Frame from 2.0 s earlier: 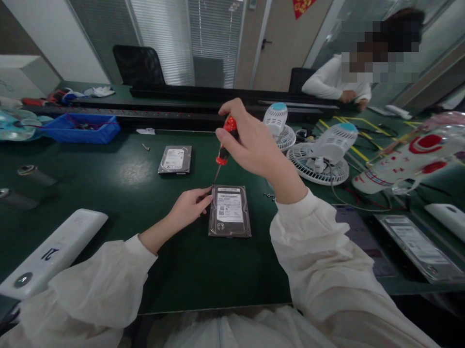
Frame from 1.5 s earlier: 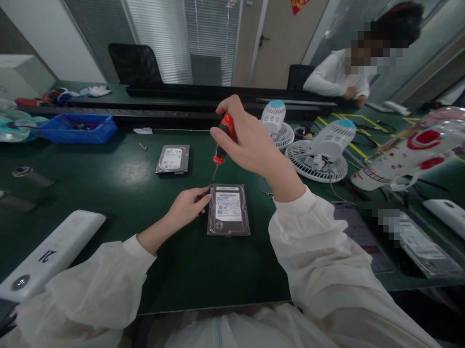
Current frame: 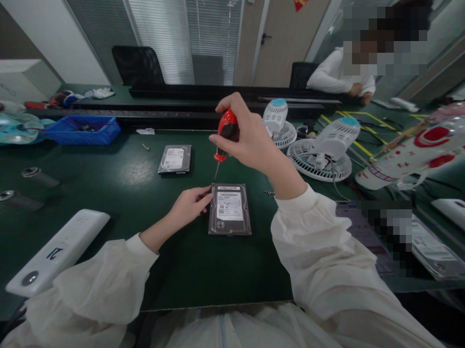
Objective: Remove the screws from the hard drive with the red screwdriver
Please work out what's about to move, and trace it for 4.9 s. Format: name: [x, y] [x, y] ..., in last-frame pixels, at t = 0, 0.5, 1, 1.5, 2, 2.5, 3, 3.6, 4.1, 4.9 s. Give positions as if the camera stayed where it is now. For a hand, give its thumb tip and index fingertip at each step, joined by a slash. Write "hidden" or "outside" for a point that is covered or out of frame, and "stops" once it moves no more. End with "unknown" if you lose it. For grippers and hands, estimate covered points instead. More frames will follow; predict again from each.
red and black screwdriver: [222, 145] [250, 113] [264, 181] [265, 215] [264, 218] [263, 187] stops
hard drive with dark cover and white label: [230, 209] [230, 209] [230, 209] [230, 209] [230, 209] [230, 209] [230, 209] [230, 208] [227, 199] [224, 160]
left hand: [213, 195]/[215, 187] [212, 195]/[214, 187] [212, 196]/[215, 187] [212, 197]/[214, 187] [209, 196]/[212, 188] [208, 251]/[195, 204] [219, 239]/[209, 199] [223, 235]/[215, 196] [220, 221]/[214, 188] [220, 177]/[213, 157]
right hand: [211, 139]/[215, 116] [234, 114]/[250, 97] [261, 182]/[269, 186] [267, 224]/[265, 221] [264, 230]/[262, 224] [251, 244]/[261, 203] [238, 236]/[252, 205] [234, 235]/[247, 204] [232, 223]/[243, 193] [232, 176]/[234, 166]

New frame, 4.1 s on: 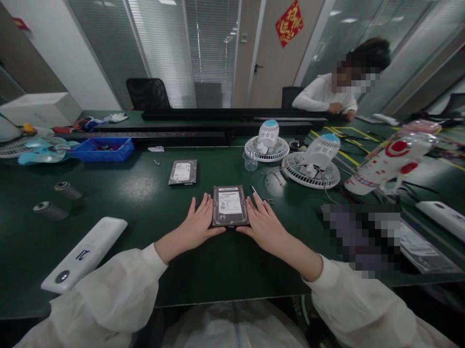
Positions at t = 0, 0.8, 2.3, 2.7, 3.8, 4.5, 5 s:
hard drive with dark cover and white label: [230, 206] [226, 172] [224, 167] stops
hard drive with silver cover and white label: [183, 172] [183, 172] [184, 171] [184, 173] [231, 227] stops
left hand: [225, 226]/[218, 197] [223, 187]/[216, 170] unknown
right hand: [235, 228]/[244, 200] [233, 186]/[235, 178] [184, 159]/[184, 161] unknown

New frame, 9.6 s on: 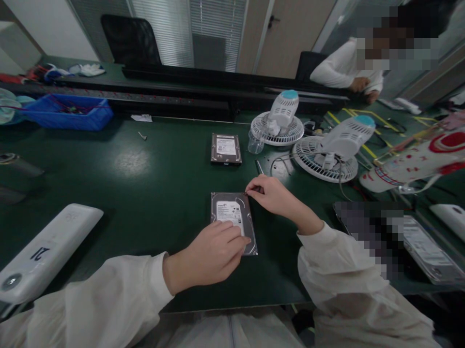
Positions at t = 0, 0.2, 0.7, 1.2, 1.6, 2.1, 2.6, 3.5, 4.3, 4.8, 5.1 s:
red and black screwdriver: [261, 170] [261, 170] [261, 170] [261, 170] [269, 189] [335, 151] [309, 137] [278, 151] [276, 152] [274, 154] [273, 155]
left hand: [242, 248]/[249, 244] [243, 248]/[249, 244] [242, 249]/[249, 243] [243, 248]/[250, 243] [243, 249]/[250, 243] [246, 254]/[251, 241] [255, 262]/[250, 220] [253, 258]/[251, 220] stops
right hand: [249, 191]/[245, 195] [250, 192]/[245, 195] [249, 192]/[245, 197] [254, 188]/[251, 190] [262, 207]/[273, 193] [348, 146]/[351, 135] [317, 120]/[329, 82] [280, 145]/[282, 124] [277, 147]/[277, 126] [275, 150]/[273, 127] [272, 150]/[271, 127]

